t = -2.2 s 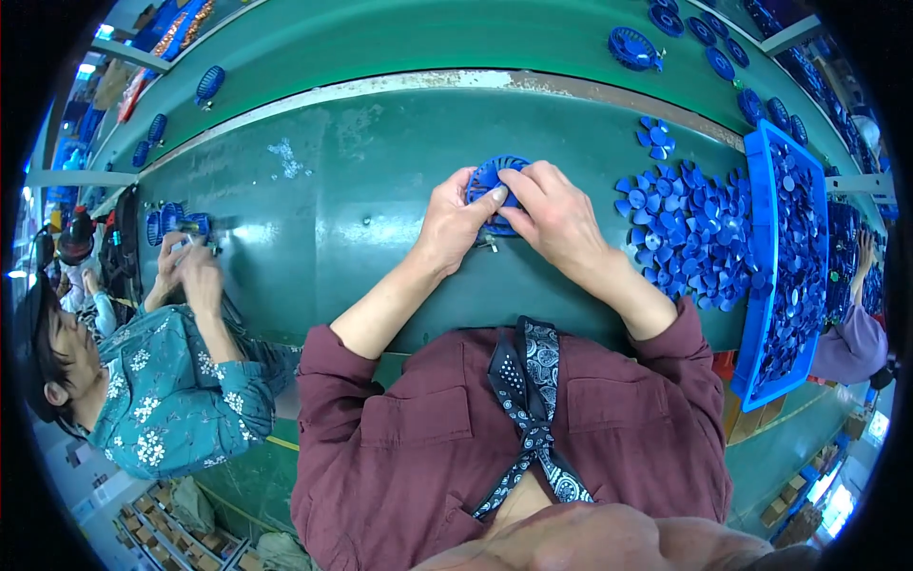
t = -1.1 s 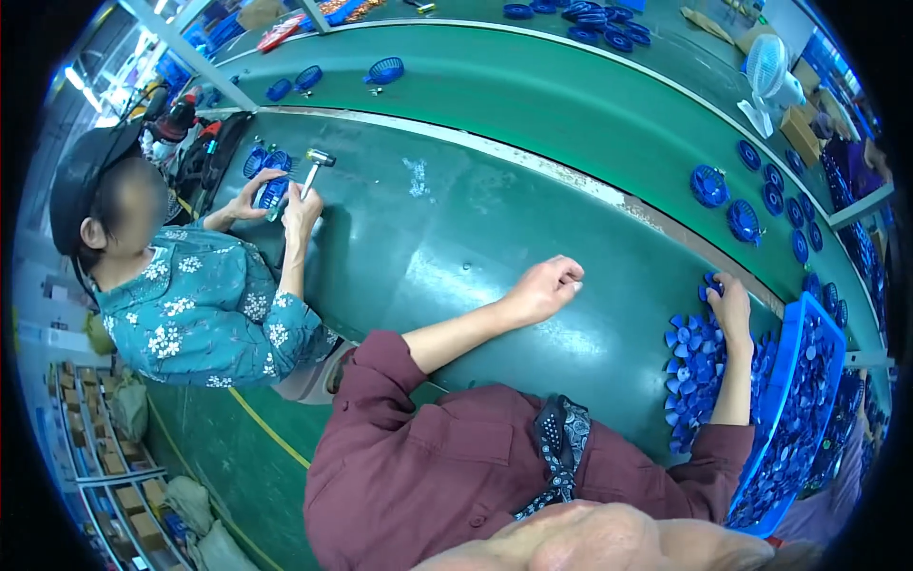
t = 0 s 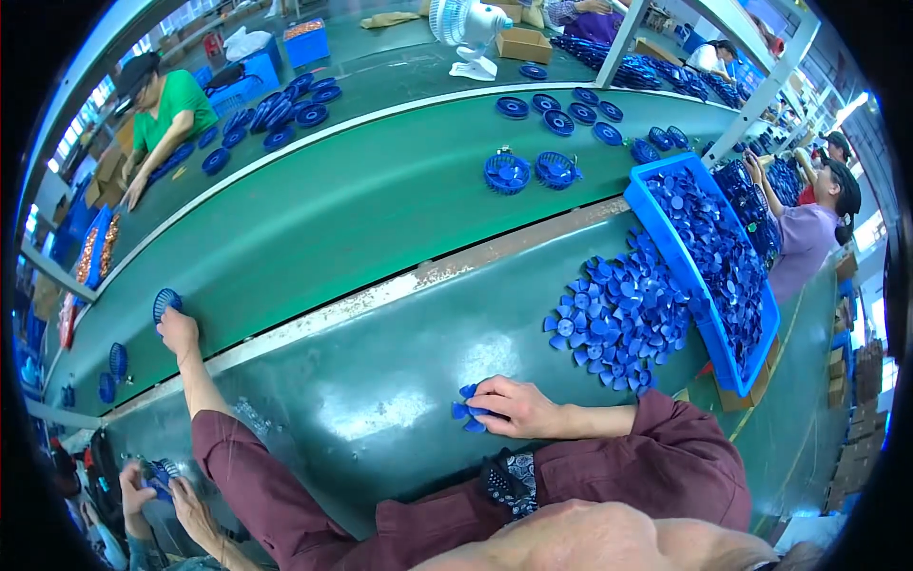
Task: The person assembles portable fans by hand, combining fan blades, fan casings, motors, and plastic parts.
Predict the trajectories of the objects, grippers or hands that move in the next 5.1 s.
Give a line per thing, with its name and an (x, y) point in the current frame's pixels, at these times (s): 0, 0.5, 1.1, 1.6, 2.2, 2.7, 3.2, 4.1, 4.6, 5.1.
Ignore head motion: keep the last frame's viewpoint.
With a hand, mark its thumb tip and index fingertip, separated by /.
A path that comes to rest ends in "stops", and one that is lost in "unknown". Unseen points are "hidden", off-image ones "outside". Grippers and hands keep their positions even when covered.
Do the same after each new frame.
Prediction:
blue fan casing: (167, 304) (455, 368) (493, 457) (507, 468) (532, 455) (571, 226) stops
blue fan casing: (118, 360) (118, 360) (118, 360) (118, 360) (118, 360) (118, 360) (118, 360) (118, 360) (208, 294) (407, 398)
blue fan blade: (469, 408) (483, 416) (519, 427) (485, 434) (494, 430) hidden hidden hidden hidden hidden
blue fan blade: hidden hidden hidden hidden hidden (555, 327) (506, 353) (481, 423) (484, 419) (486, 403)
left hand: (173, 317)/(168, 313) (413, 367)/(406, 355) (430, 379)/(417, 373) (451, 385)/(460, 384) (475, 410)/(457, 400) (423, 405)/(409, 389) (430, 402)/(417, 384) (453, 404)/(443, 385) (229, 301)/(219, 290) (406, 405)/(407, 389)
right hand: (483, 421)/(472, 406) (488, 422)/(475, 409) (516, 414)/(507, 392) (483, 410)/(475, 391) (485, 415)/(485, 394) (559, 336)/(543, 307) (519, 358)/(508, 351) (482, 421)/(472, 403) (482, 417)/(477, 400) (489, 410)/(482, 397)

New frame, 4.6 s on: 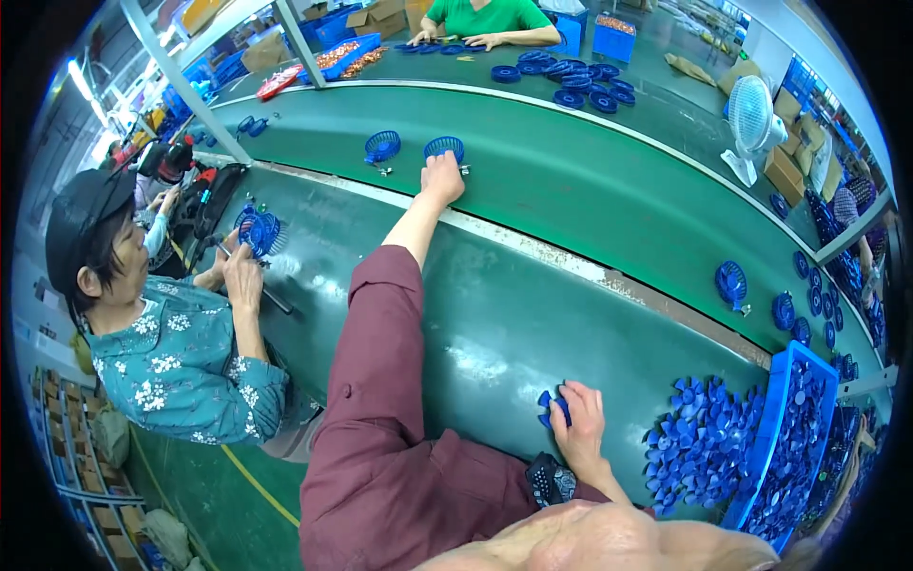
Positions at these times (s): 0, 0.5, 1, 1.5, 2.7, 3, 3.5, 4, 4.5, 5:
blue fan casing: (444, 151) (546, 337) (536, 375) (559, 376) (575, 358) (755, 327) stops
blue fan casing: (382, 146) (382, 146) (382, 146) (382, 146) (382, 146) (382, 146) (469, 172) (529, 360) (548, 383) (569, 396)
blue fan blade: (555, 408) (567, 400) (566, 427) (601, 391) (575, 358) hidden hidden hidden hidden hidden
blue fan blade: hidden hidden hidden hidden hidden hidden (639, 369) (614, 371) (594, 403) (556, 397)
left hand: (453, 170)/(451, 157) (519, 346)/(532, 336) (526, 331)/(523, 322) (552, 342)/(559, 346) (555, 370)/(554, 342) (500, 236)/(488, 206) (472, 187)/(474, 184) (520, 348)/(523, 335) (533, 329)/(527, 323) (563, 373)/(569, 377)
right hand: (555, 406)/(565, 390) (563, 407)/(570, 392) (570, 437)/(571, 416) (592, 406)/(607, 387) (584, 371)/(593, 356) (680, 390)/(702, 368) (636, 392)/(641, 371) (628, 386)/(630, 384) (594, 416)/(603, 397) (563, 404)/(574, 380)

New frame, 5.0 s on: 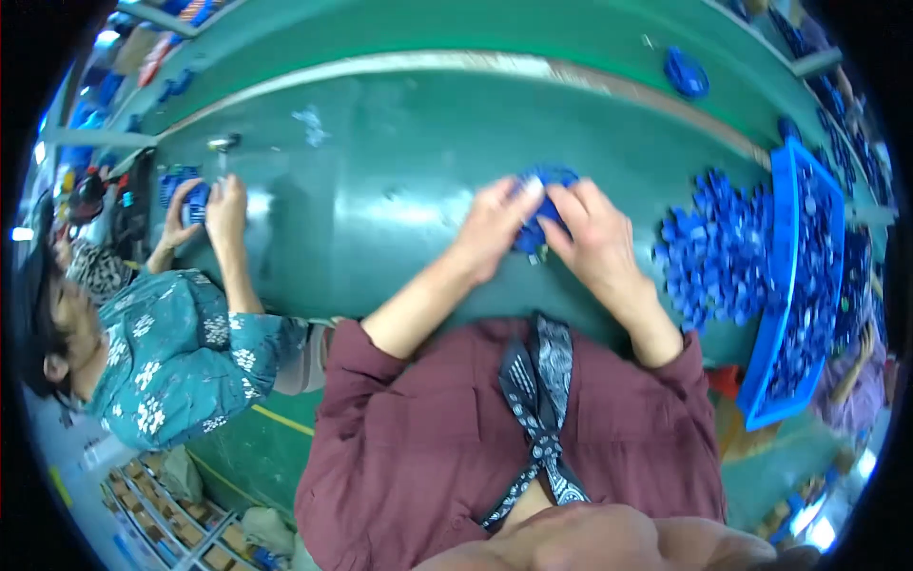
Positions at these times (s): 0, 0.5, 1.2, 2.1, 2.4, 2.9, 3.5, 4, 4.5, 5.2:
blue fan casing: (546, 197) (545, 231) (638, 58) stops
blue fan blade: hidden hidden hidden (608, 185) (593, 188) (545, 216) (544, 222) (547, 220) (543, 223) (538, 221)
left hand: (539, 186)/(548, 192) (550, 217)/(540, 203) (496, 185)/(497, 171) (509, 186)/(512, 175) (509, 188)/(512, 176) (513, 186)/(513, 176) (551, 278)/(565, 286) (532, 318)/(543, 327) (522, 334)/(532, 340) (523, 327)/(521, 334)
right hand: (551, 223)/(554, 191) (554, 230)/(560, 202) (637, 245)/(649, 224) (608, 211)/(606, 186) (615, 207)/(608, 187) (566, 231)/(557, 215) (565, 235)/(558, 218) (566, 232)/(560, 215) (563, 235)/(557, 218) (559, 237)/(553, 219)

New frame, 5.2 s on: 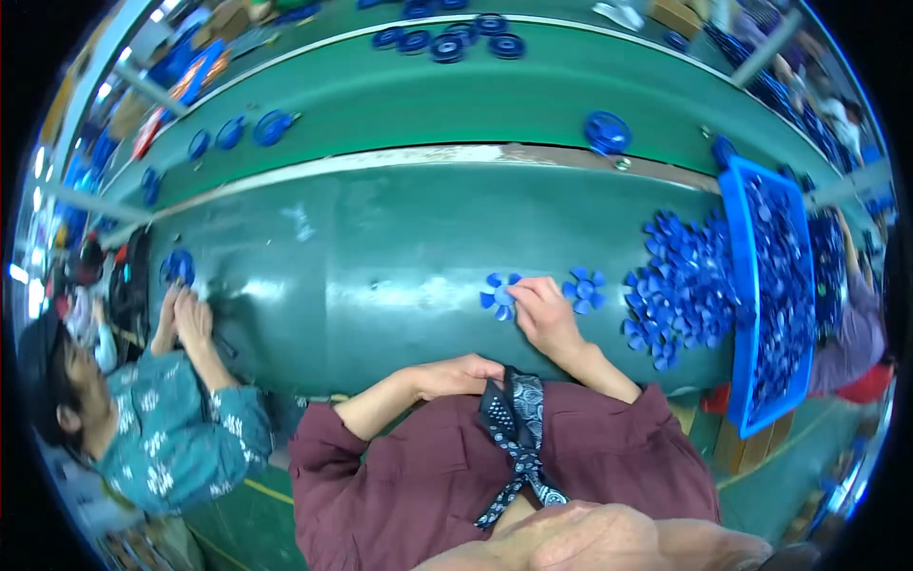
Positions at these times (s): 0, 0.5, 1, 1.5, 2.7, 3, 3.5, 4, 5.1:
blue fan casing: (606, 133) (606, 133) (606, 133) (652, 138) (679, 134) stops
blue fan casing: (271, 127) (271, 127) (271, 127) (271, 127) (424, 192) (442, 236) (442, 236) (445, 237) (479, 294)
blue fan casing: (230, 133) (230, 133) (230, 133) (230, 133) (230, 133) (230, 133) (343, 113) (420, 179) (420, 179)
blue fan blade: (502, 295) (515, 292) (523, 289) (590, 297) (520, 288) (527, 283) (521, 291) (517, 282) (482, 297)
left hand: (500, 391)/(500, 397) (477, 287)/(479, 294) (494, 276)/(489, 276) (497, 280)/(492, 277) (419, 218)/(423, 207) (337, 118)/(326, 102) (341, 132)/(341, 128) (432, 235)/(422, 228) (487, 295)/(483, 277)
right hand: (526, 306)/(517, 291) (515, 322)/(517, 289) (536, 292)/(539, 272) (622, 129)/(624, 136) (531, 300)/(538, 279) (534, 294)/(544, 275) (528, 304)/(536, 284) (525, 294)/(532, 270) (507, 303)/(512, 266)

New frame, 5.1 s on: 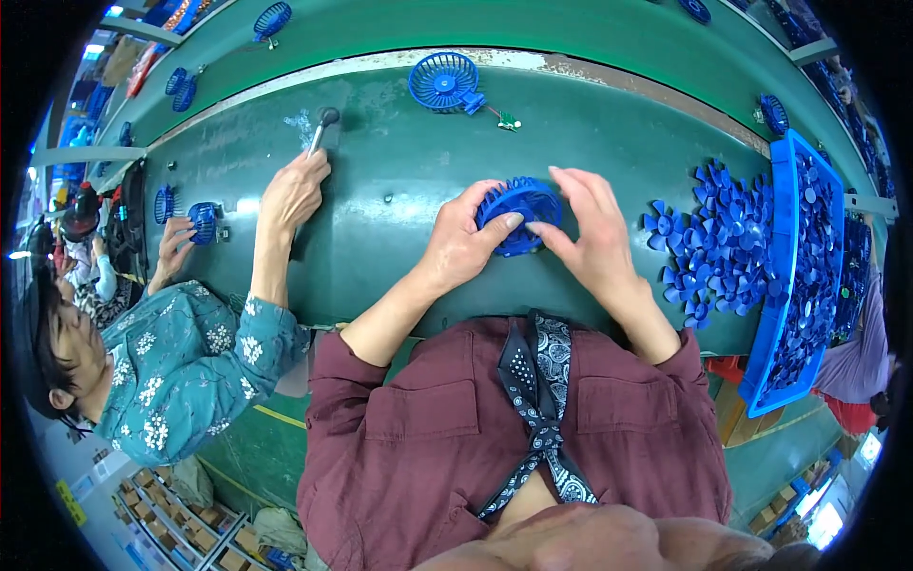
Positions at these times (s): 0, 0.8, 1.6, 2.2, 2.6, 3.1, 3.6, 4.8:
blue fan casing: (518, 216) (706, 102) stops
blue fan casing: (442, 81) (458, 106) (478, 175) (475, 177) (480, 178) (488, 169) (492, 172) (487, 178)
left hand: (517, 216)/(513, 195) (472, 155)/(465, 131) (495, 236)/(483, 182) (485, 216)/(480, 180) (477, 193)/(474, 178) (447, 219)/(432, 185) (471, 234)/(476, 207) (461, 236)/(475, 203)
right hand: (540, 227)/(550, 185) (575, 153)/(572, 143) (515, 241)/(515, 225) (512, 246)/(510, 233) (502, 263)/(501, 242) (484, 214)/(487, 192) (486, 183)/(483, 163) (488, 172)/(484, 162)

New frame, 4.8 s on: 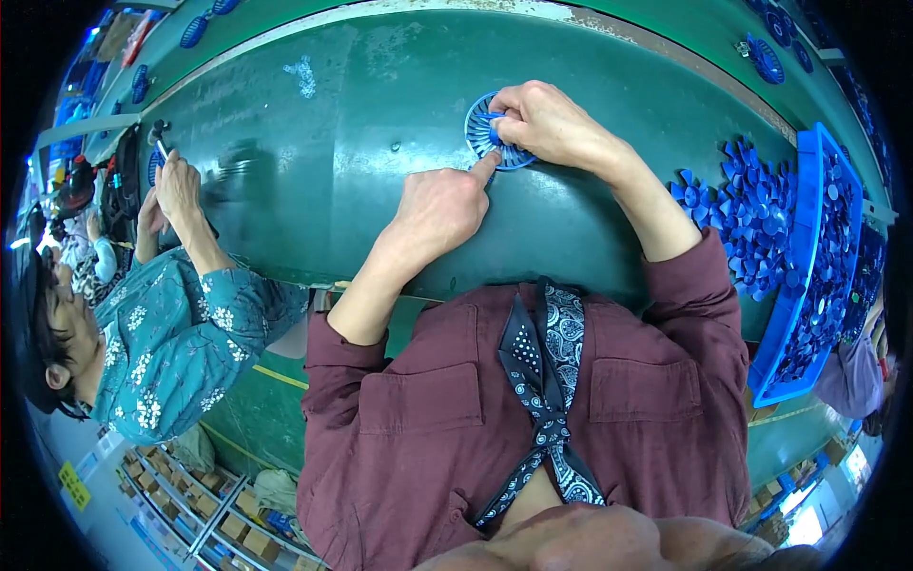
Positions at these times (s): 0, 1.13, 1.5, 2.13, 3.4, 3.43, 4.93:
blue fan casing: (502, 130) (498, 130) (498, 134) (497, 138) (517, 220) stops
left hand: (472, 191)/(488, 156) (479, 193)/(476, 188) (481, 196)/(477, 195) (483, 200)/(479, 198) (513, 238)/(525, 220) (512, 239)/(525, 221) (528, 260)/(540, 239)
right hand: (504, 123)/(500, 112) (503, 177)/(499, 148) (500, 179)/(497, 155) (506, 199)/(501, 173) (530, 256)/(518, 214) (530, 258)/(519, 217) (540, 275)/(534, 235)

